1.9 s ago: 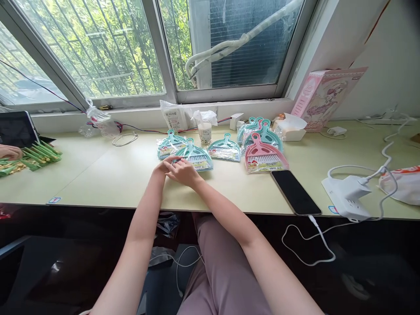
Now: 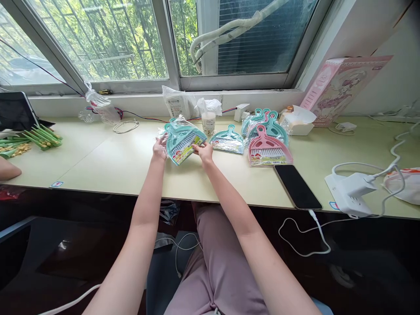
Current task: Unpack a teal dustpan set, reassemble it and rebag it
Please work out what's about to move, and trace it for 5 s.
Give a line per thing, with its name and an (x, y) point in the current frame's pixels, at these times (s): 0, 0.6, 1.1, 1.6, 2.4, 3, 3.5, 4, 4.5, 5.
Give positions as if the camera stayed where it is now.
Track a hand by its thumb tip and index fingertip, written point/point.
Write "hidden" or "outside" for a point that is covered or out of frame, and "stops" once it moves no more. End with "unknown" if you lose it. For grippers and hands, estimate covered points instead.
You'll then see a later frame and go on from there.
teal dustpan: (183, 141) (190, 135) (180, 132) (167, 127) (189, 133) (167, 140) (172, 155) (172, 155) (171, 157) (168, 135)
teal hand brush: (182, 139) (189, 133) (181, 130) (169, 127) (196, 144) (204, 158) (203, 159) (203, 160) (205, 160) (183, 156)
clear plastic bag: (180, 139) (134, 153) (124, 151) stops
colorful paper label: (187, 150) (194, 143) (187, 143) (183, 156) stops
left hand: (155, 135)/(164, 132) (153, 128)/(157, 127) (164, 130)/(165, 127) (158, 132)/(154, 124) (176, 132)/(178, 131) (151, 137)/(153, 144) (156, 140)/(153, 143) (162, 146)/(157, 142) (163, 149)/(158, 146) (153, 130)/(153, 127)
right hand: (190, 144)/(196, 142) (198, 141)/(203, 140) (192, 147)/(195, 146) (195, 145)/(201, 133) (198, 135)/(198, 136) (201, 147)/(206, 148) (207, 146)/(205, 149) (214, 147)/(212, 147) (215, 147)/(212, 148) (189, 141)/(188, 139)

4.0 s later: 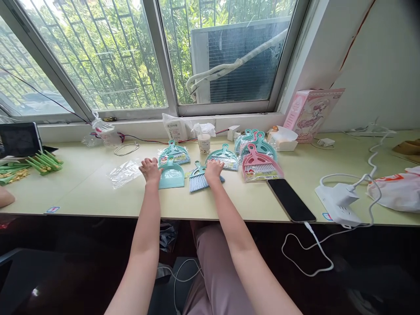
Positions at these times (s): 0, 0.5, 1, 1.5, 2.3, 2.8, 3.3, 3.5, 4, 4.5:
teal dustpan: (171, 176) (171, 176) (168, 156) (187, 168) (190, 169) (171, 152) (169, 154) (170, 154) (174, 155) (189, 156)
teal hand brush: (201, 178) (203, 178) (182, 175) (188, 167) (191, 168) (172, 152) (169, 154) (171, 153) (175, 155) (188, 154)
colorful paper label: (183, 175) (183, 175) (183, 175) (183, 175) (183, 175) (183, 175) (182, 189) (183, 189) (182, 184) (190, 166)
left hand: (162, 166)/(157, 163) (162, 169)/(158, 167) (154, 152)/(154, 149) (186, 161)/(187, 159) (187, 160)/(188, 157) (165, 152)/(163, 153) (161, 154)/(158, 155) (163, 154)/(161, 155) (167, 155)/(165, 156) (182, 158)/(182, 155)
right hand: (211, 166)/(209, 165) (212, 165)/(209, 167) (188, 161)/(187, 159) (197, 155)/(200, 151) (200, 158)/(199, 157) (198, 162)/(198, 159) (191, 180)/(189, 174) (191, 179)/(191, 174) (186, 173)/(186, 172) (201, 156)/(202, 155)

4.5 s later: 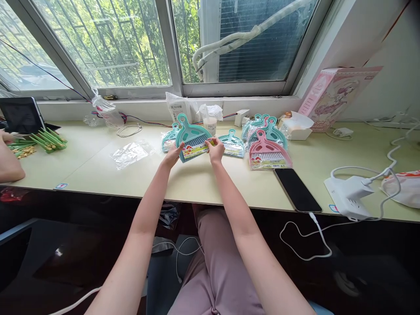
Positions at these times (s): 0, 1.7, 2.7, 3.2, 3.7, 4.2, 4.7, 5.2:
teal dustpan: (193, 140) (192, 141) (197, 138) (202, 136) (202, 135) (184, 143) (186, 145) (190, 136)
teal hand brush: (192, 138) (192, 139) (196, 137) (202, 134) (201, 133) (184, 141) (185, 143) (189, 135)
clear plastic bag: (131, 154) (131, 154) (135, 157) (135, 156) (134, 156) (138, 122) (160, 124) (168, 122)
colorful paper label: (196, 149) (196, 147) (200, 144) (205, 142) (204, 142) (191, 148) (191, 150) (195, 145)
left hand: (186, 141)/(186, 139) (166, 140)/(165, 139) (148, 154)/(149, 153) (148, 155)/(148, 153) (147, 153)/(149, 152) (146, 136)/(147, 135) (169, 138)/(172, 139) (161, 130)/(158, 127)
right hand: (206, 141)/(207, 140) (196, 147)/(200, 146) (201, 145)/(205, 143) (206, 144)/(208, 140) (206, 144)/(208, 140) (191, 147)/(194, 145) (190, 149)/(194, 147) (194, 144)/(198, 143)

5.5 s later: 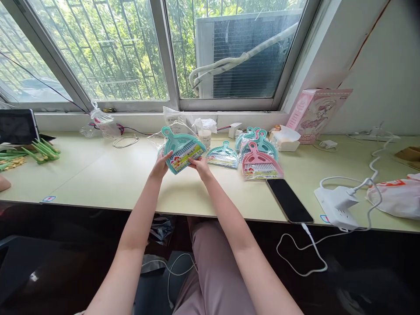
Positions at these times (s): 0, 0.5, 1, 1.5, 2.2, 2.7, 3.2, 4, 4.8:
teal dustpan: (183, 150) (187, 147) (188, 148) (191, 150) (190, 149) (192, 149) (194, 148) (191, 152) (187, 152)
teal hand brush: (182, 148) (186, 145) (187, 147) (190, 148) (189, 147) (192, 147) (193, 147) (190, 150) (186, 150)
clear plastic bag: (176, 138) (182, 140) (186, 142) (190, 145) (189, 146) (191, 147) (193, 148) (190, 152) (187, 153)
colorful paper label: (187, 157) (192, 156) (193, 159) (196, 161) (197, 156) (198, 155) (200, 155) (195, 156) (190, 156)
left hand: (173, 150)/(174, 144) (180, 157)/(179, 149) (184, 159)/(179, 148) (187, 163)/(183, 146) (186, 162)/(181, 147) (185, 155)/(173, 143) (189, 156)/(176, 144) (177, 149)/(184, 151) (181, 158)/(179, 152)
right hand: (186, 158)/(191, 156) (191, 156)/(194, 154) (199, 153)/(198, 154) (206, 153)/(202, 155) (190, 158)/(196, 155) (194, 157)/(199, 156) (195, 156)/(200, 155) (192, 158)/(198, 157) (186, 158)/(190, 157)

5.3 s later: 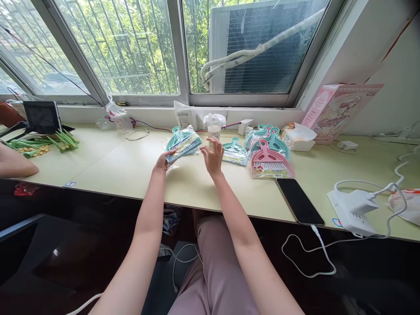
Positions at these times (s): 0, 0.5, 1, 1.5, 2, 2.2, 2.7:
teal dustpan: (183, 145) (188, 152) (192, 151) (198, 152) stops
teal hand brush: (183, 144) (188, 150) (192, 150) (198, 150) stops
clear plastic bag: (184, 145) (188, 153) (192, 152) (198, 153) stops
colorful paper label: (186, 146) (190, 153) (195, 156) (200, 157) (195, 156) stops
left hand: (176, 151)/(176, 148) (185, 159)/(185, 153) (186, 163)/(185, 149) (188, 166)/(184, 145) (184, 154)/(181, 146) (183, 150)/(183, 145) (172, 155)/(173, 153)
right hand: (203, 150)/(199, 148) (202, 146)/(202, 149) (205, 152)/(207, 146) (210, 153)/(211, 154) (204, 154)/(206, 154) (206, 155)/(207, 155) (208, 155)/(210, 155)

